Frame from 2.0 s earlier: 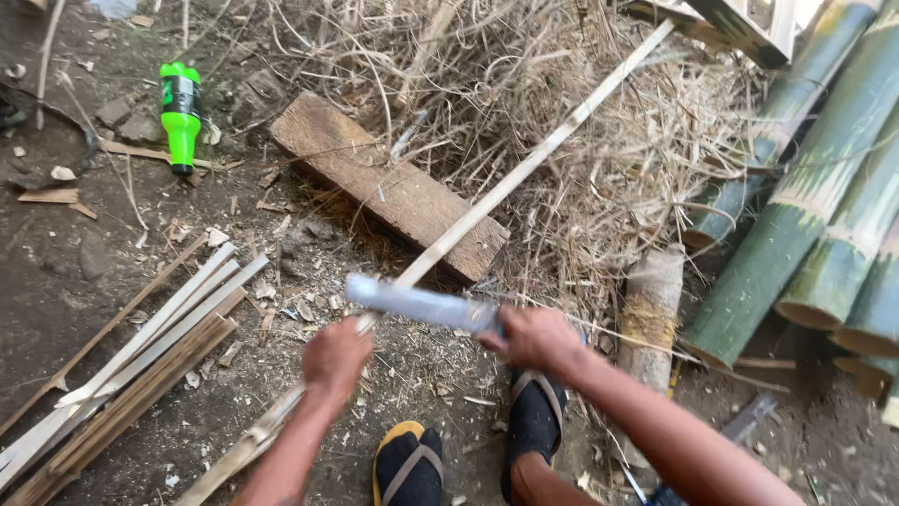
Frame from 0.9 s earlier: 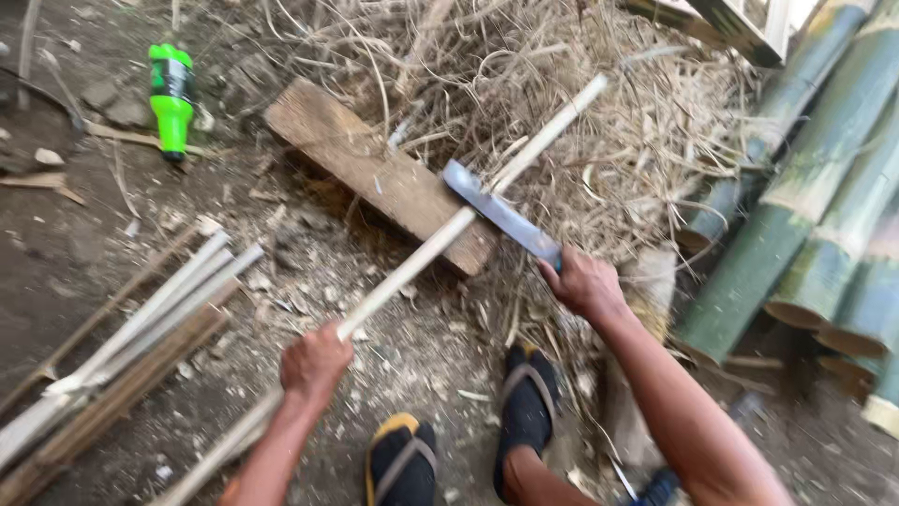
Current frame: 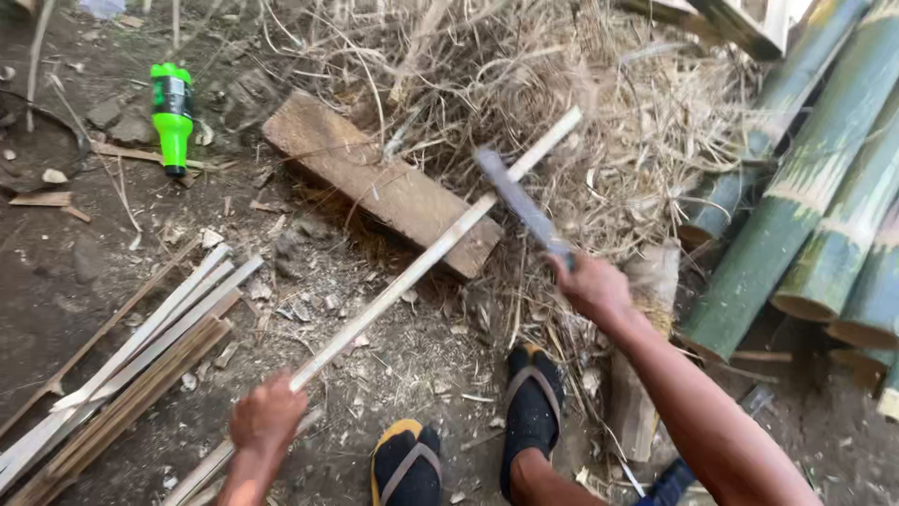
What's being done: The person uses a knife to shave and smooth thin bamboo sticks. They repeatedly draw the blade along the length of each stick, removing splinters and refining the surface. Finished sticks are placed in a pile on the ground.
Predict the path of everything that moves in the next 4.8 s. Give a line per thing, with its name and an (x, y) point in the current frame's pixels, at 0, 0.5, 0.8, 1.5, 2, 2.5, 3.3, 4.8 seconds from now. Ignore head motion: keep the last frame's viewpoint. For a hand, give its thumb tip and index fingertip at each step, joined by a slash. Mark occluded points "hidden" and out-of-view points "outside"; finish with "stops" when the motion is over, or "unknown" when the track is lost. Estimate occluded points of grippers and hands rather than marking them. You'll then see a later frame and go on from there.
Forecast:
large knife with dark handle: (534, 218) (547, 202) (474, 264) (485, 254) (530, 214) (531, 226) (597, 187) (513, 244)
long thin bamboo strip: (351, 332) (342, 334) (357, 326) (322, 353) (309, 371) (310, 370) (265, 424) (434, 254)
left hand: (288, 381)/(285, 381) (296, 381)/(287, 379) (362, 330)/(350, 328) (326, 349)/(314, 347) (328, 353)/(322, 363) (331, 355)/(326, 364) (280, 404)/(269, 413) (362, 370)/(353, 383)
right hand: (542, 265)/(557, 271) (568, 243)/(590, 261) (511, 303)/(531, 305) (518, 287)/(541, 297) (541, 262)/(563, 274) (557, 273)/(574, 286) (594, 240)/(601, 267) (523, 303)/(553, 302)

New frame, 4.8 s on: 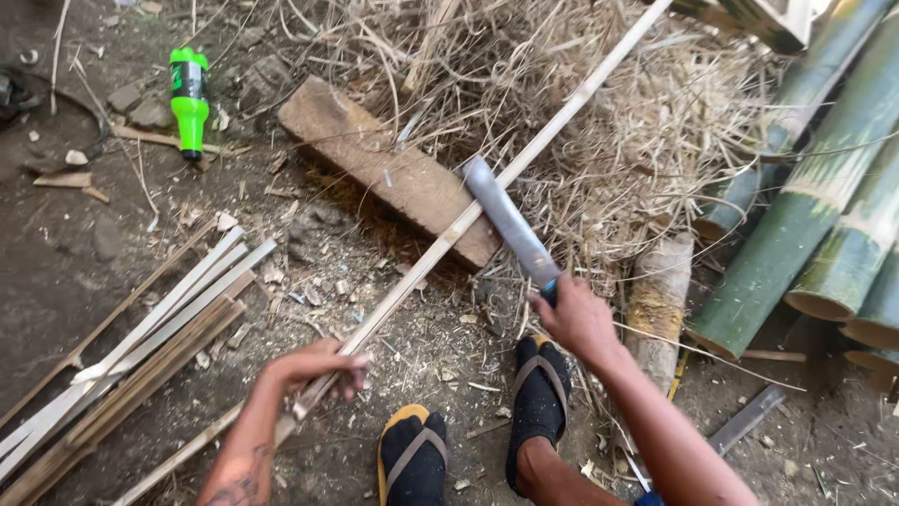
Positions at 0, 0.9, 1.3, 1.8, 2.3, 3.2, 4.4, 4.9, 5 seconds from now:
large knife with dark handle: (520, 236) (462, 273) (463, 282) (457, 280) (461, 276) (460, 270) (452, 300) (551, 204) (540, 210)
long thin bamboo strip: (442, 246) (448, 251) (434, 260) (438, 248) (436, 245) (432, 249) (430, 269) (452, 247) (454, 247)
left hand: (372, 358)/(363, 371) (377, 331)/(370, 342) (360, 344)/(360, 351) (372, 319)/(376, 320) (369, 345)/(363, 355) (380, 321)/(376, 331) (378, 337)/(377, 354) (425, 313)/(400, 263) (434, 287)/(426, 248)
right hand: (529, 295)/(559, 294) (510, 301)/(533, 310) (515, 294)/(537, 304) (502, 310)/(527, 311) (513, 293)/(538, 303) (503, 307)/(528, 311) (508, 304)/(525, 298) (562, 245)/(583, 261) (553, 258)/(570, 274)

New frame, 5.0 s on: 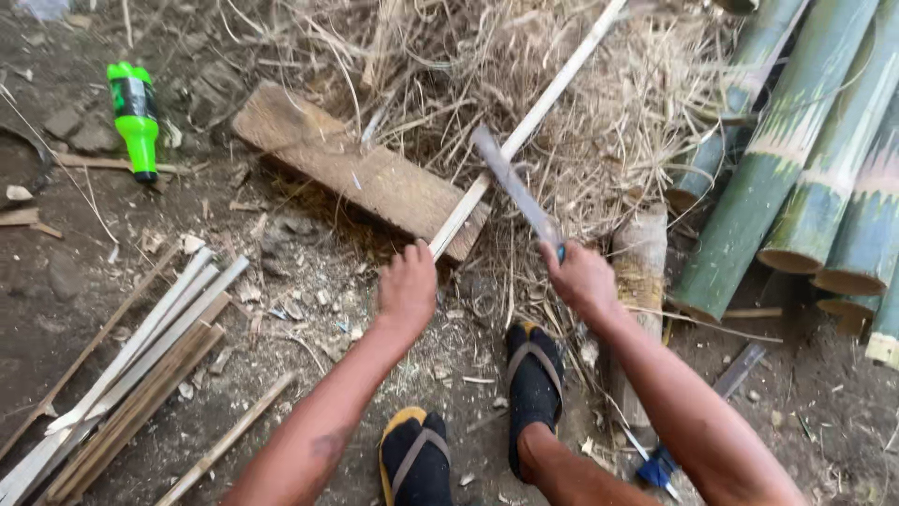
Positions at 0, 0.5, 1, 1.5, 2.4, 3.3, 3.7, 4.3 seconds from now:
large knife with dark handle: (524, 201) (558, 166) (565, 156) (566, 141) (480, 227) (522, 197) (483, 260) (518, 197)
long thin bamboo strip: (438, 245) (409, 261) (400, 264) (413, 253) (417, 257) (399, 281) (396, 312) (338, 359)
left hand: (421, 286)/(409, 247) (328, 365)/(322, 370) (321, 371)/(314, 381) (315, 389)/(317, 402) (337, 360)/(342, 360) (382, 293)/(390, 318) (409, 293)/(409, 309) (333, 377)/(339, 380)
right hand: (540, 250)/(558, 264) (562, 217)/(580, 241) (572, 199)/(595, 229) (577, 194)/(590, 218) (522, 274)/(541, 275) (537, 231)/(560, 248) (521, 282)/(549, 288) (541, 242)/(559, 250)

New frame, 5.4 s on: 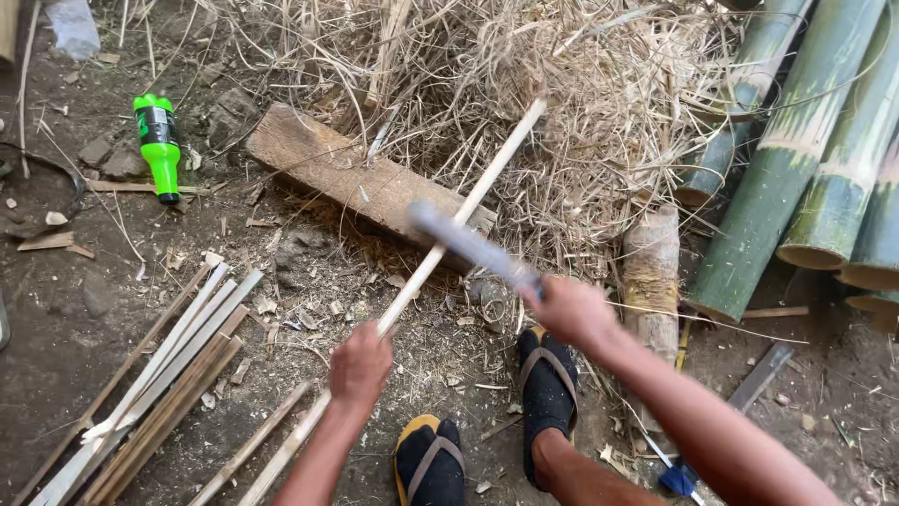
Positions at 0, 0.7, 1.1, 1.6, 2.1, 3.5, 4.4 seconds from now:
large knife with dark handle: (487, 256) (535, 198) (436, 326) (539, 185) (547, 187) (438, 355) (403, 360)
long thin bamboo strip: (379, 330) (325, 402) (369, 365) (332, 406) (337, 401) (136, 196) outside
left hand: (379, 335)/(371, 348) (317, 409)/(316, 418) (389, 347)/(390, 362) (346, 396)/(348, 394) (336, 407)/(339, 409) (214, 216)/(274, 242) (67, 380)/(143, 383)
right hand: (526, 295)/(547, 302) (559, 243)/(576, 258) (484, 330)/(513, 328) (551, 239)/(566, 254) (567, 229)/(587, 243) (453, 437)/(474, 415) (412, 425)/(430, 413)

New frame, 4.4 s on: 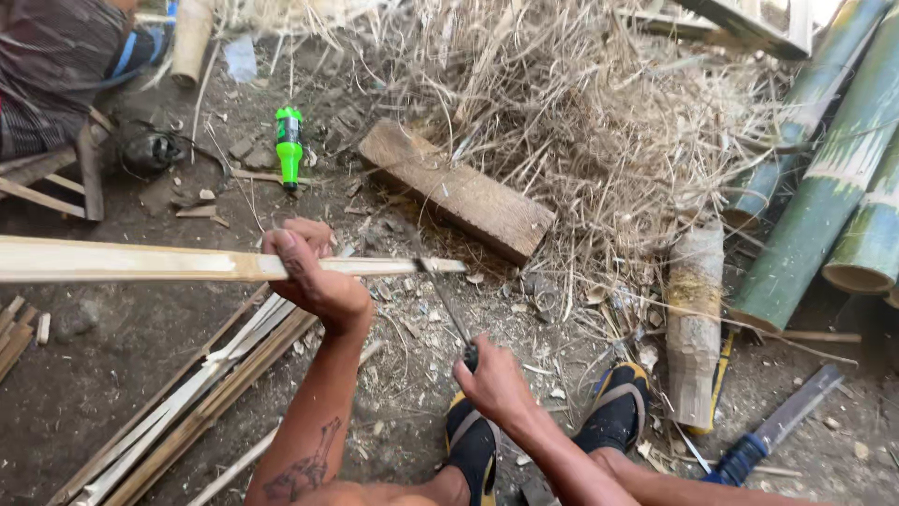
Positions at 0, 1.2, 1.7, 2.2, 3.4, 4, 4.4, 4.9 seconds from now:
large knife with dark handle: (452, 315) (483, 261) (449, 252) (480, 251) (516, 265) (533, 305) (493, 270) (480, 271)
long thin bamboo strip: (218, 264) (205, 200) (216, 191) (202, 188) (217, 173) (261, 173) (244, 188) (230, 170)
left hand: (281, 237)/(308, 256) (336, 184)/(358, 220) (341, 172)/(357, 212) (300, 164)/(324, 209) (326, 156)/(329, 198) (335, 187)/(380, 190) (351, 165)/(382, 209) (322, 145)/(359, 191)
right hand: (455, 366)/(470, 361) (489, 336)/(498, 335) (492, 330)/(498, 326) (489, 328)/(494, 330) (508, 322)/(515, 323) (521, 340)/(531, 344) (499, 349)/(510, 349) (494, 335)/(504, 334)

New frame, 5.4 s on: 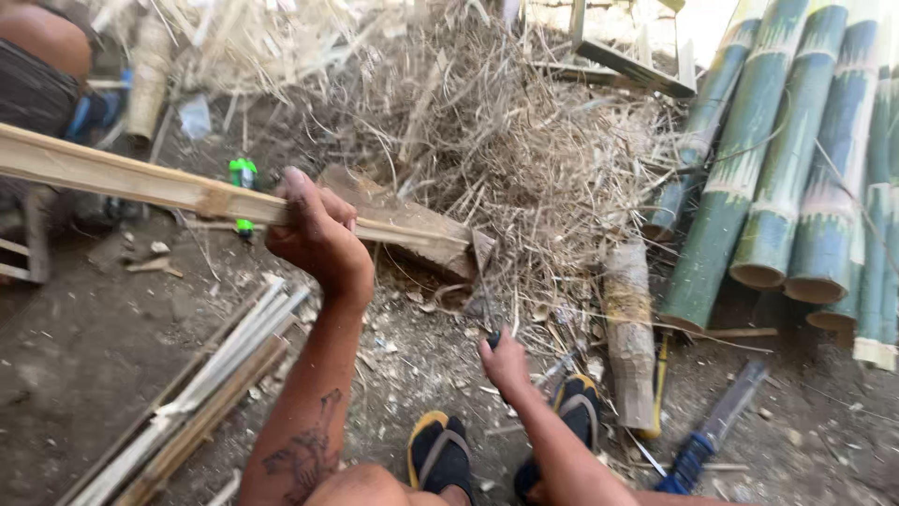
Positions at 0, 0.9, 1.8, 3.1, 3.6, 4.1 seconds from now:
large knife with dark handle: (487, 292) (438, 293) (487, 297) (479, 287) (494, 292) (469, 296)
long thin bamboo strip: (204, 197) (215, 195) (238, 137) (204, 150) (245, 150) (243, 191)
left hand: (294, 182)/(329, 219) (317, 183)/(327, 226) (335, 183)/(365, 197) (284, 179)/(320, 209) (325, 175)/(353, 203) (335, 190)/(361, 213)
right hand: (479, 348)/(494, 347) (476, 371)/(481, 347) (502, 369)/(511, 358) (501, 353)/(503, 342) (509, 354)/(512, 335) (484, 358)/(487, 346)

